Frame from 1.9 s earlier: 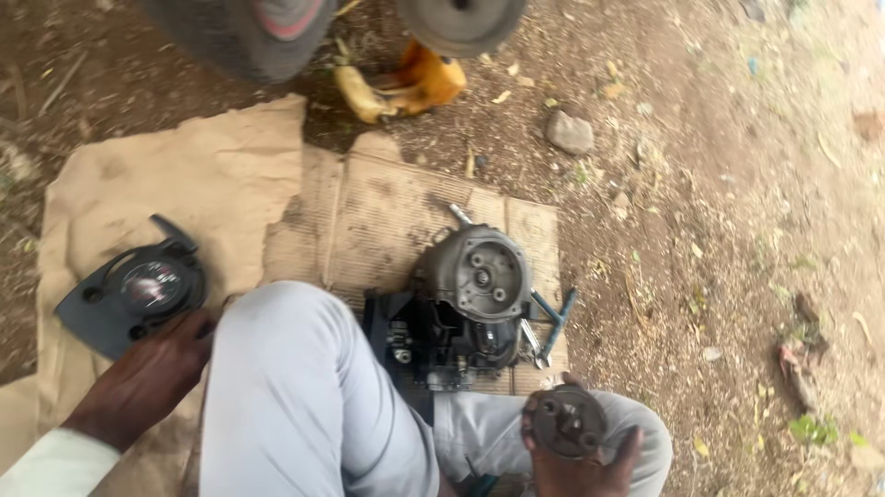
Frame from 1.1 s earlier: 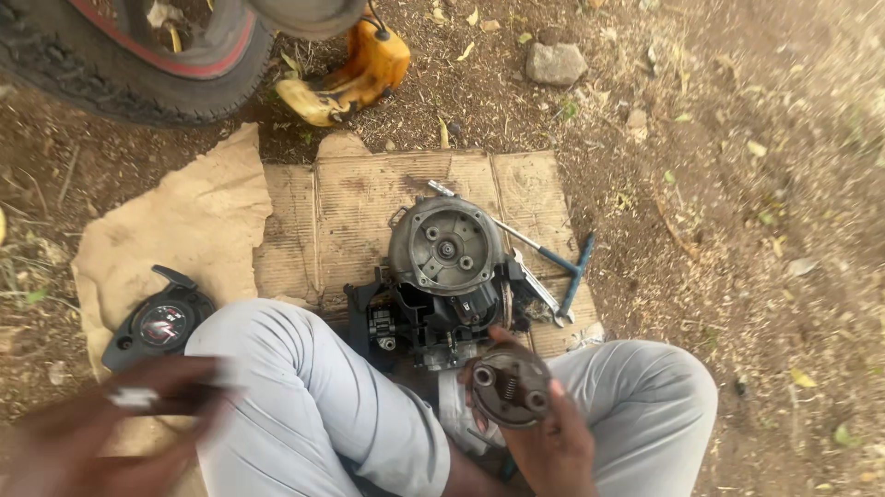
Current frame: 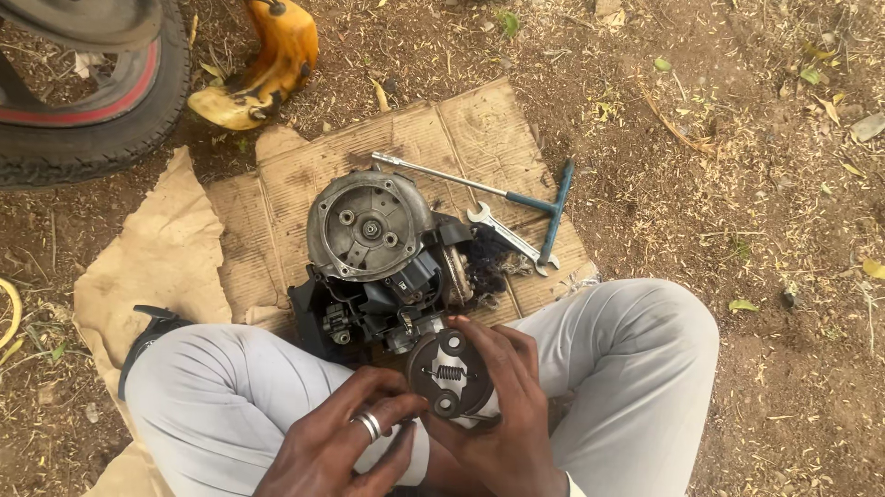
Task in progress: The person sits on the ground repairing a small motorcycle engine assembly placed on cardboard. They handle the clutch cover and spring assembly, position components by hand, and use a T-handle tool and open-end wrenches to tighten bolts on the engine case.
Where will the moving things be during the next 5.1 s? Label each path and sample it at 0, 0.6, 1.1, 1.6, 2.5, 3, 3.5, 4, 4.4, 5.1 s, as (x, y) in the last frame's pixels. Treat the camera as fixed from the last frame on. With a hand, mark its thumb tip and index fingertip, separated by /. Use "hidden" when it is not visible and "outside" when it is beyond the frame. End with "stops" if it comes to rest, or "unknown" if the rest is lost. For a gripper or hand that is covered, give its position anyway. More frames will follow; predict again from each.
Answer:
round clutch shoe assembly with spring: (449, 373) (442, 373) (421, 389) (376, 404) (360, 435) (367, 437) (360, 439) (348, 420) (342, 426) outside
dark hex-head clutch bolt: hidden hidden hidden (340, 493) (360, 475) (366, 469) hidden hidden hidden hidden
left hand: (409, 438)/(417, 407) (352, 496)/(370, 463) (333, 493)/(337, 476) outside (344, 479)/(353, 451) (353, 469)/(332, 401) (348, 468)/(360, 420) (329, 434)/(344, 396) (333, 420)/(344, 394) outside/(12, 462)
right hand: (421, 408)/(460, 321) (507, 343)/(414, 328) (479, 365)/(395, 346) (362, 449)/(382, 347) (343, 467)/(395, 391) (346, 468)/(388, 400) (337, 457)/(368, 419) (339, 464)/(366, 401) (339, 464)/(353, 403) (105, 347)/(76, 333)

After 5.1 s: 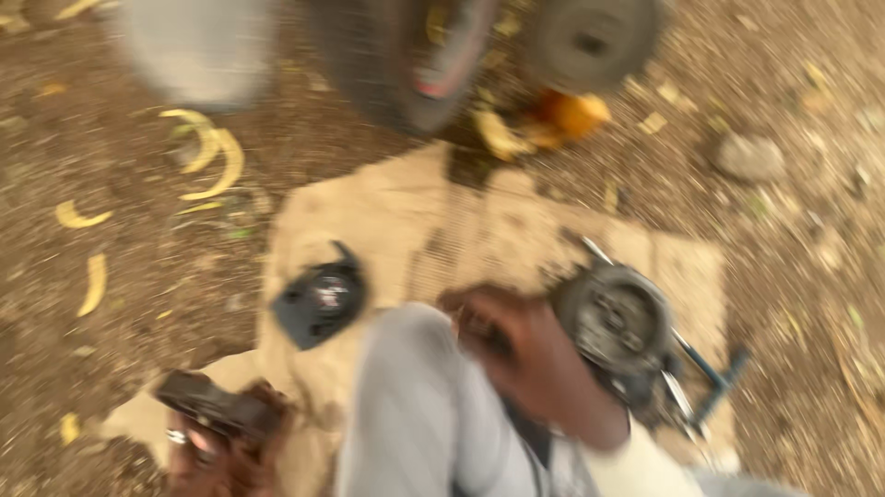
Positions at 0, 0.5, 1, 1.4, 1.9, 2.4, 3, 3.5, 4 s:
round clutch shoe assembly with spring: (217, 405) (282, 466) (326, 470) (339, 448) (422, 457) outside outside outside outside
dark hex-head clutch bolt: hidden hidden (365, 327) hidden hidden hidden outside outside hidden
left hand: (205, 397)/(220, 355) (256, 451)/(258, 428) (308, 477)/(304, 447) (314, 472)/(313, 444) outside/(383, 444) outside outside outside outside
right hand: (464, 333)/(448, 303) (361, 296)/(351, 291) (375, 332)/(362, 328) (370, 283)/(366, 274) (563, 352)/(556, 328) outside outside outside outside

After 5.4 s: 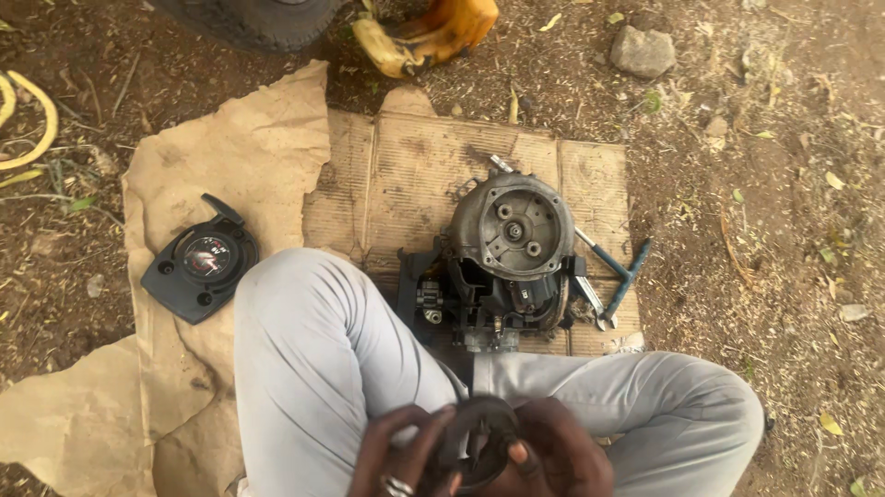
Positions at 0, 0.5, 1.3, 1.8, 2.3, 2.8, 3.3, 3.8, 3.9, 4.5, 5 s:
round clutch shoe assembly with spring: (478, 442) (532, 246) (519, 229) (514, 229) (509, 234) (508, 239) (500, 240) stops
dark hex-head clutch bolt: hidden hidden hidden hidden (526, 247) (523, 250) (515, 255) (514, 267) (513, 266) (510, 261) (512, 259)
left hand: (455, 455)/(448, 413) (511, 240)/(518, 217) (486, 220)/(501, 204) (480, 226)/(500, 203) (483, 231)/(503, 207) (507, 274)/(540, 211) (501, 283)/(530, 219) (496, 287)/(520, 220) (498, 286)/(520, 221) (495, 282)/(513, 216) (496, 268)/(521, 212)
right hand: (516, 442)/(519, 404) (549, 279)/(553, 261) (534, 256)/(540, 237) (532, 256)/(533, 233) (533, 256)/(532, 232) (539, 258)/(532, 238) (542, 266)/(520, 242) (538, 282)/(516, 255) (537, 281)/(523, 260) (514, 258)/(529, 257) (519, 253)/(532, 257)

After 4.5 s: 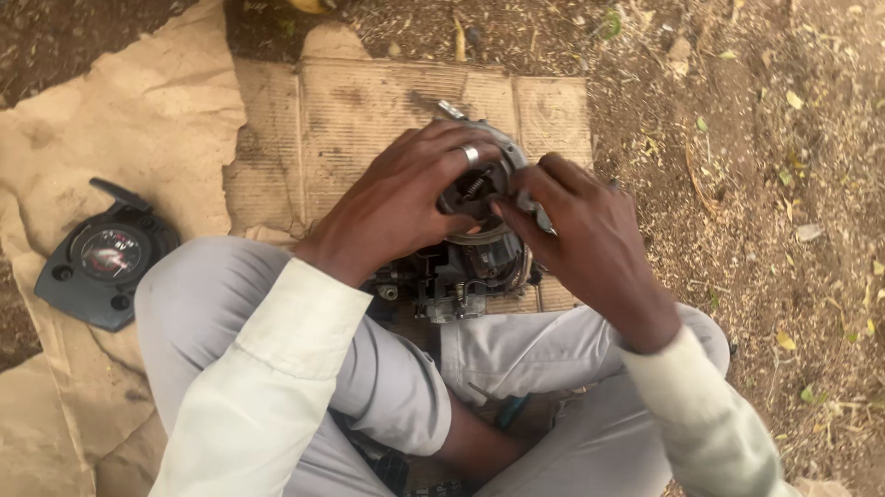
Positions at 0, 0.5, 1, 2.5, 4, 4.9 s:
round clutch shoe assembly with spring: (476, 188) (476, 186) (478, 184) (482, 196) (500, 186) (495, 182)
left hand: (478, 231)/(493, 152) (478, 216)/(501, 147) (484, 210)/(502, 146) (486, 181)/(458, 171) (481, 179)/(491, 151) (496, 181)/(474, 153)
right hand: (499, 200)/(516, 198) (503, 195)/(517, 199) (500, 209)/(512, 193) (505, 219)/(509, 204) (510, 208)/(524, 197) (505, 203)/(520, 192)

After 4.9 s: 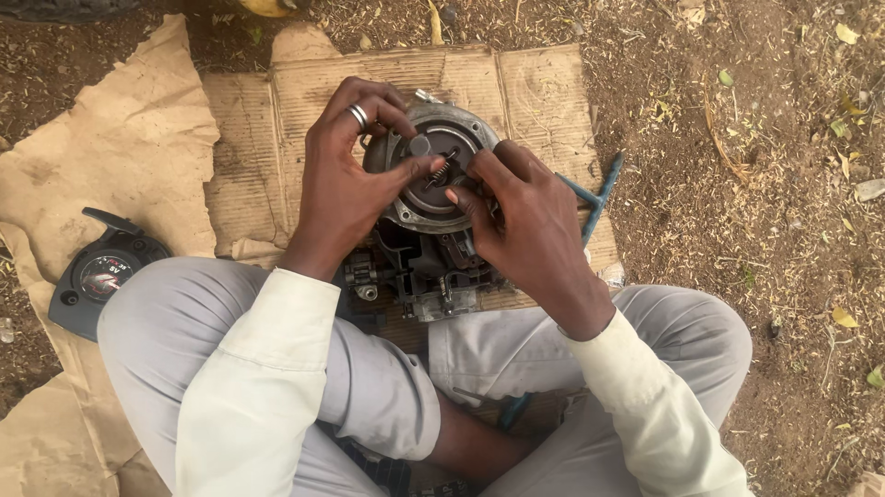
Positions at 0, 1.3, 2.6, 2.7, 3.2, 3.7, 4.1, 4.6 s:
silver open-end wrenches: hidden hidden (536, 419) (510, 417) (580, 431) (682, 461) (720, 481) (696, 480)
T-handle key with wide teal grip: (513, 411) (513, 411) hidden hidden (504, 424) (528, 304) (501, 376) (489, 394)
left hand: (443, 167)/(413, 138) (438, 180)/(414, 136) (428, 154)/(391, 147) (427, 154)/(392, 145) (415, 149)/(398, 150) (399, 158)/(402, 141) (401, 155)/(406, 155) (411, 167)/(408, 157)
right hand: (455, 191)/(472, 176) (526, 220)/(532, 205) (502, 431)/(486, 395) (488, 425)/(477, 383) (560, 436)/(562, 409) (689, 422)/(682, 442) (719, 441)/(717, 445) (671, 425)/(667, 442)

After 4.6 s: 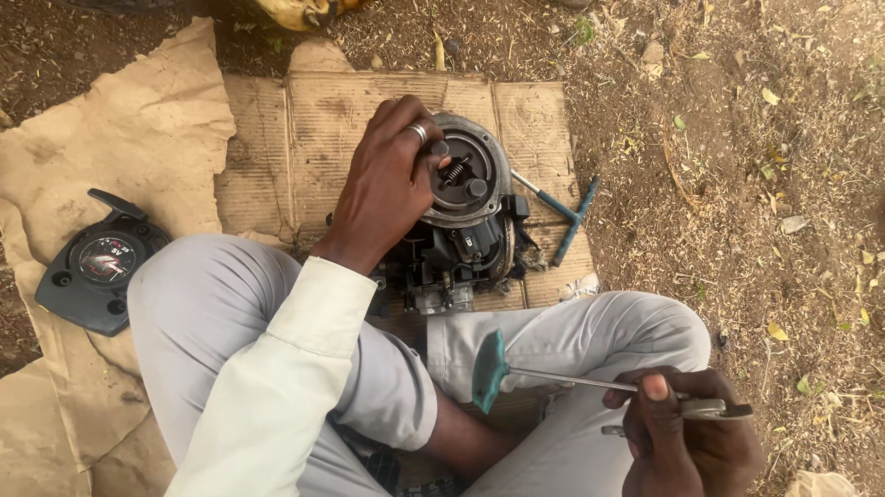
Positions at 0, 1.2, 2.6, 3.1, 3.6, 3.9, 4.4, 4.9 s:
silver open-end wrenches: (678, 420) (641, 400) (640, 400) (628, 398) stops
T-handle key with wide teal grip: (489, 370) (483, 354) (500, 351) stops
left hand: (438, 156)/(437, 146) (431, 151)/(428, 149) (446, 168)/(432, 144) (456, 163)/(431, 144) (448, 162)/(449, 138) (469, 166)/(450, 132) (447, 167)/(457, 138) (439, 153)/(431, 139)
right hand: (656, 375)/(652, 393) (613, 362)/(604, 373) (611, 370)/(606, 374) (597, 370)/(594, 377) stops

